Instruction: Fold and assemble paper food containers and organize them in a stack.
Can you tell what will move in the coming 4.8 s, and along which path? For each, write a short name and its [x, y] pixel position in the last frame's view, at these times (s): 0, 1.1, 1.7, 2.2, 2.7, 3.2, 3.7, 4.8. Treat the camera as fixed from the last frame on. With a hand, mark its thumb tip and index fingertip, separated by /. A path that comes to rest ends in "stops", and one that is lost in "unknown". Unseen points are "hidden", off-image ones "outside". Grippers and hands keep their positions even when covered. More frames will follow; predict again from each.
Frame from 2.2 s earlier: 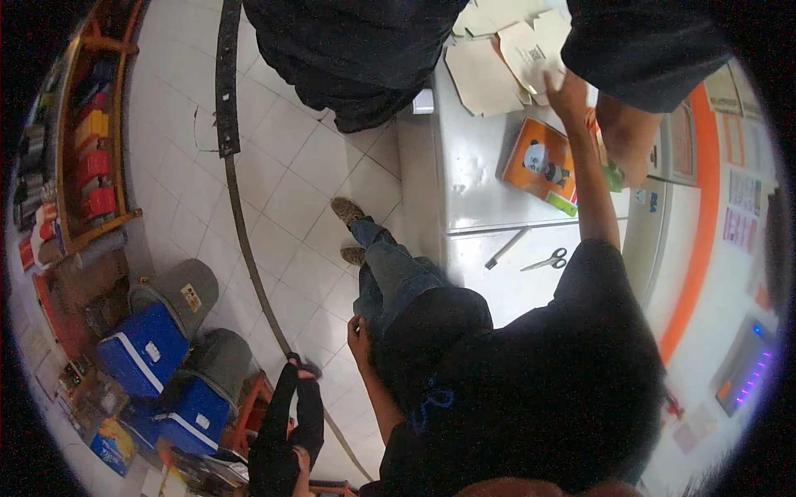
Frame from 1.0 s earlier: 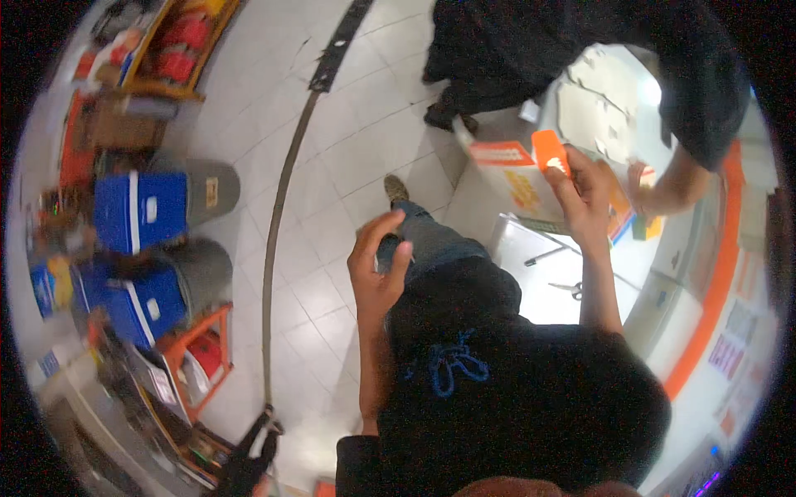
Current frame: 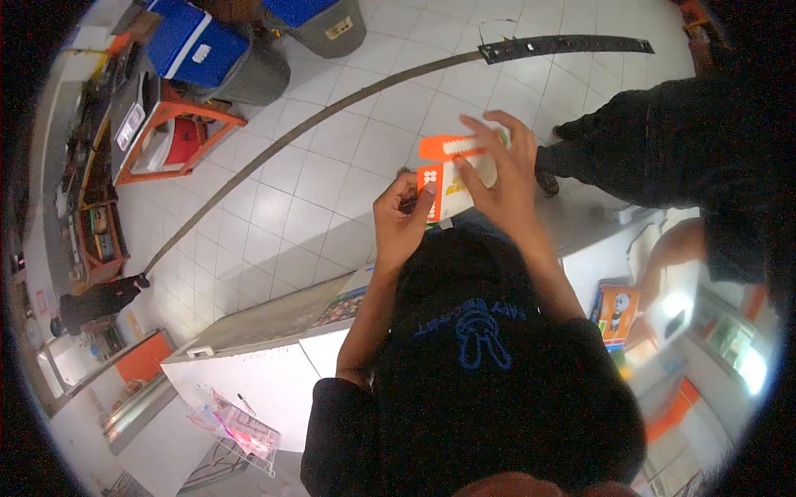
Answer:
printed paper food box blank: [453, 178] [417, 192] [408, 194] [396, 184] [415, 186] [405, 143] [426, 155] [359, 199]
left hand: [436, 187]/[436, 181] [421, 185]/[420, 174] [426, 192]/[422, 180] [421, 191]/[420, 183] [457, 215]/[450, 205] [438, 199]/[439, 178] [439, 221]/[436, 217] [433, 214]/[433, 208]
right hand: [473, 167]/[468, 130] [440, 192]/[440, 179] [451, 190]/[448, 175] [444, 198]/[435, 180] [480, 162]/[471, 166] [454, 202]/[454, 170] [451, 207]/[451, 196] [440, 212]/[442, 204]

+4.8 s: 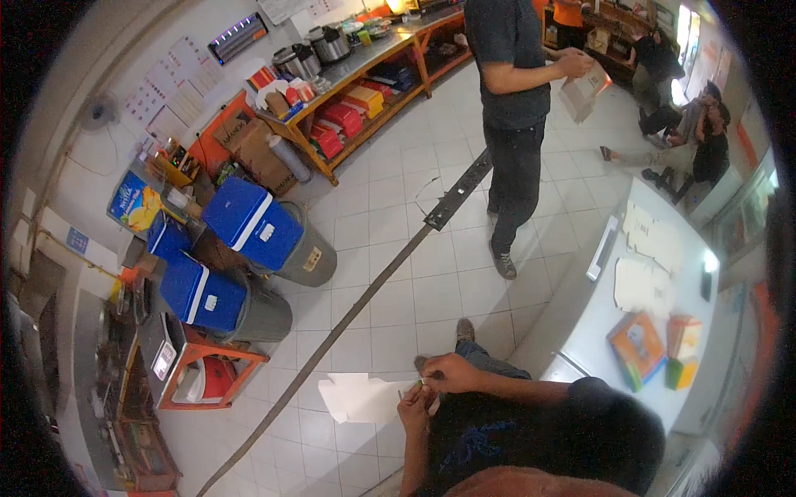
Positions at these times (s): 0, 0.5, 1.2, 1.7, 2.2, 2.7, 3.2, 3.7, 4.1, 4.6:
printed paper food box blank: [367, 398] [363, 396] [370, 394] [325, 399] [330, 415] [342, 417] [370, 391] [389, 388] [387, 378] [368, 374]
left hand: [426, 386]/[426, 381] [436, 387]/[435, 383] [446, 384]/[447, 381] [415, 386]/[412, 378] [409, 391]/[406, 385] [402, 387]/[398, 381] [373, 391]/[378, 384] [365, 390]/[371, 386] [357, 393]/[366, 377] [381, 379]/[380, 371]
right hand: [428, 382]/[428, 376] [443, 386]/[442, 380] [452, 383]/[447, 378] [415, 375]/[410, 373] [412, 386]/[405, 382] [404, 386]/[391, 385] [410, 392]/[392, 375] [414, 384]/[404, 373] [410, 388]/[397, 375] [400, 382]/[388, 359]

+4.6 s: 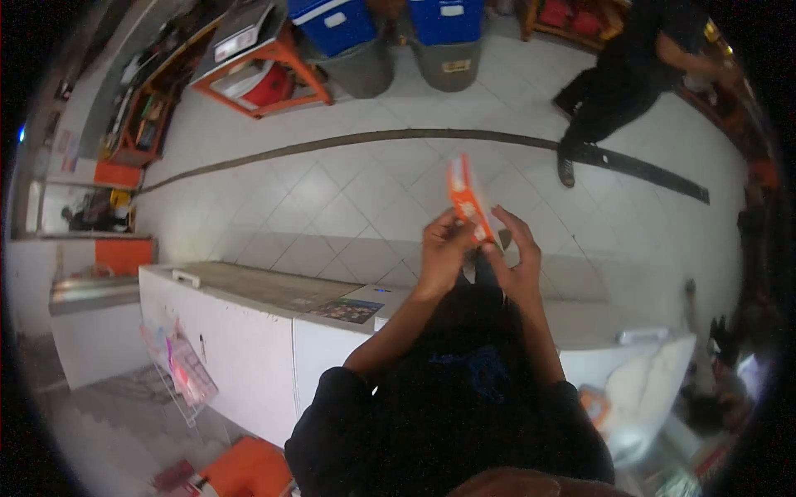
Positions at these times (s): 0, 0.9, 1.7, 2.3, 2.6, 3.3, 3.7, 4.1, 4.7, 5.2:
printed paper food box blank: [469, 205] [473, 185] [473, 221] [470, 239] [448, 237] [461, 218] [463, 222] [460, 219] [451, 201] [480, 211]
left hand: [476, 221]/[479, 212] [496, 230]/[496, 218] [514, 243]/[508, 229] [508, 248]/[493, 215] [497, 254]/[489, 229] [493, 240]/[486, 226] [483, 229]/[483, 217] [490, 225]/[490, 212] [469, 216]/[473, 212] [456, 195]/[465, 194]
right hand: [489, 242]/[502, 213] [513, 251]/[515, 243] [528, 238]/[524, 240] [521, 244]/[519, 238] [513, 252]/[514, 242] [515, 247]/[512, 242] [517, 260]/[516, 247] [492, 261]/[511, 229] [477, 268]/[489, 233] [503, 266]/[513, 241]

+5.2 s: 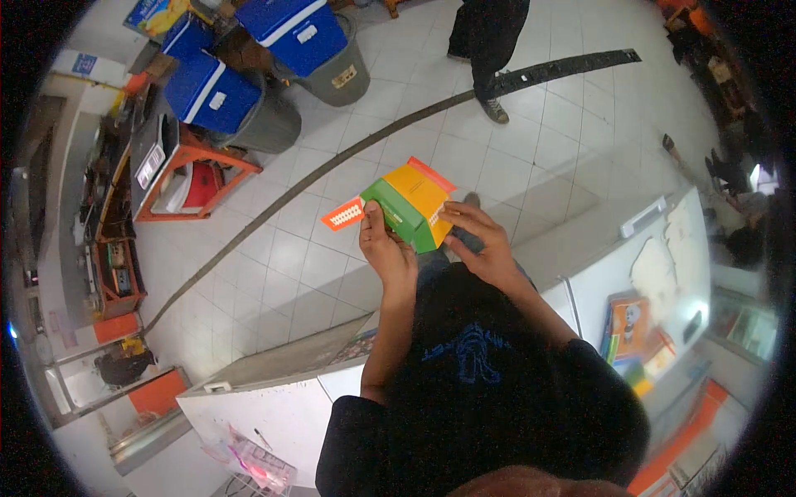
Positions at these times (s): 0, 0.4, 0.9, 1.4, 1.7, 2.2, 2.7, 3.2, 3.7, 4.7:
printed paper food box blank: [400, 205] [384, 215] [461, 185] [434, 194] [435, 188] [430, 192] [399, 253] [405, 263] [406, 262] [412, 258]
left hand: [371, 204]/[381, 197] [377, 212]/[387, 205] [466, 261]/[457, 231] [442, 253]/[442, 245] [441, 251]/[441, 239] [433, 238]/[433, 233] [425, 246]/[424, 246] [436, 252]/[440, 255] [437, 249]/[438, 248] [458, 236]/[454, 229]
right hand: [452, 240]/[447, 213] [444, 259]/[440, 213] [464, 216]/[456, 216] [459, 222]/[451, 214] [456, 223]/[454, 214] [453, 227]/[450, 210] [441, 255]/[438, 243] [444, 252]/[444, 247] [448, 250]/[447, 244] [463, 236]/[454, 229]

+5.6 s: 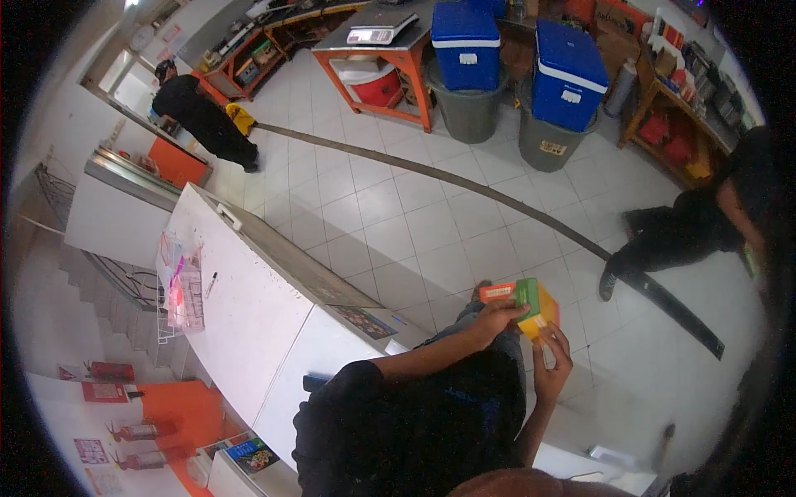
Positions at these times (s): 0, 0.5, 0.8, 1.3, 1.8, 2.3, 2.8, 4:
printed paper food box blank: [530, 306] [536, 316] [537, 303] [533, 304] [551, 296] [547, 311] [542, 312] [517, 292]
left hand: [527, 309]/[530, 314] [523, 293]/[533, 291] [533, 325]/[543, 314] [529, 320]/[535, 315] [539, 304]/[542, 296] [537, 320]/[545, 313] [530, 318]/[533, 315] [525, 303]/[529, 298]
right hand: [536, 348]/[540, 333] [564, 347]/[569, 336] [550, 343]/[556, 336] [541, 335]/[548, 329] [541, 321]/[551, 317] [544, 334]/[551, 328] [543, 337]/[548, 331] unknown

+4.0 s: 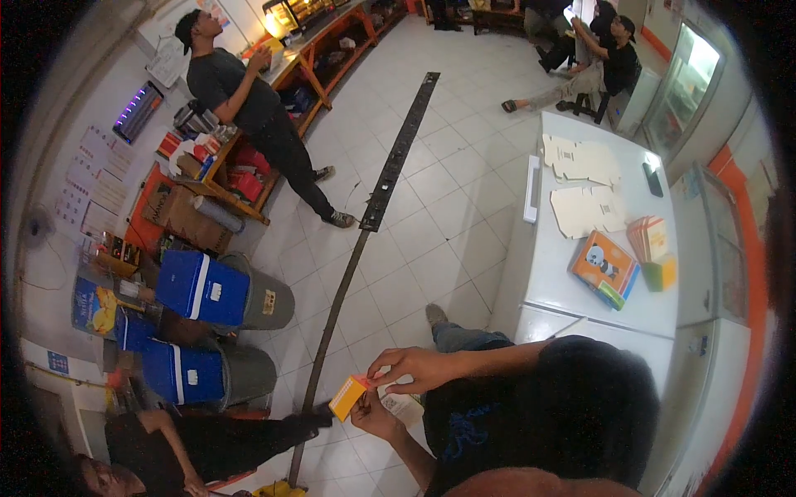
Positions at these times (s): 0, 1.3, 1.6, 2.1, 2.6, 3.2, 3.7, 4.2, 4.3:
printed paper food box blank: [358, 396] [358, 384] [357, 388] [356, 391] [355, 386] [356, 375] [355, 380] stops
left hand: [368, 387]/[363, 382] [370, 389]/[371, 385] [368, 392]/[370, 389] [366, 393]/[365, 388] [365, 392]/[367, 385] [358, 393]/[355, 389] [343, 402]/[343, 396] unknown

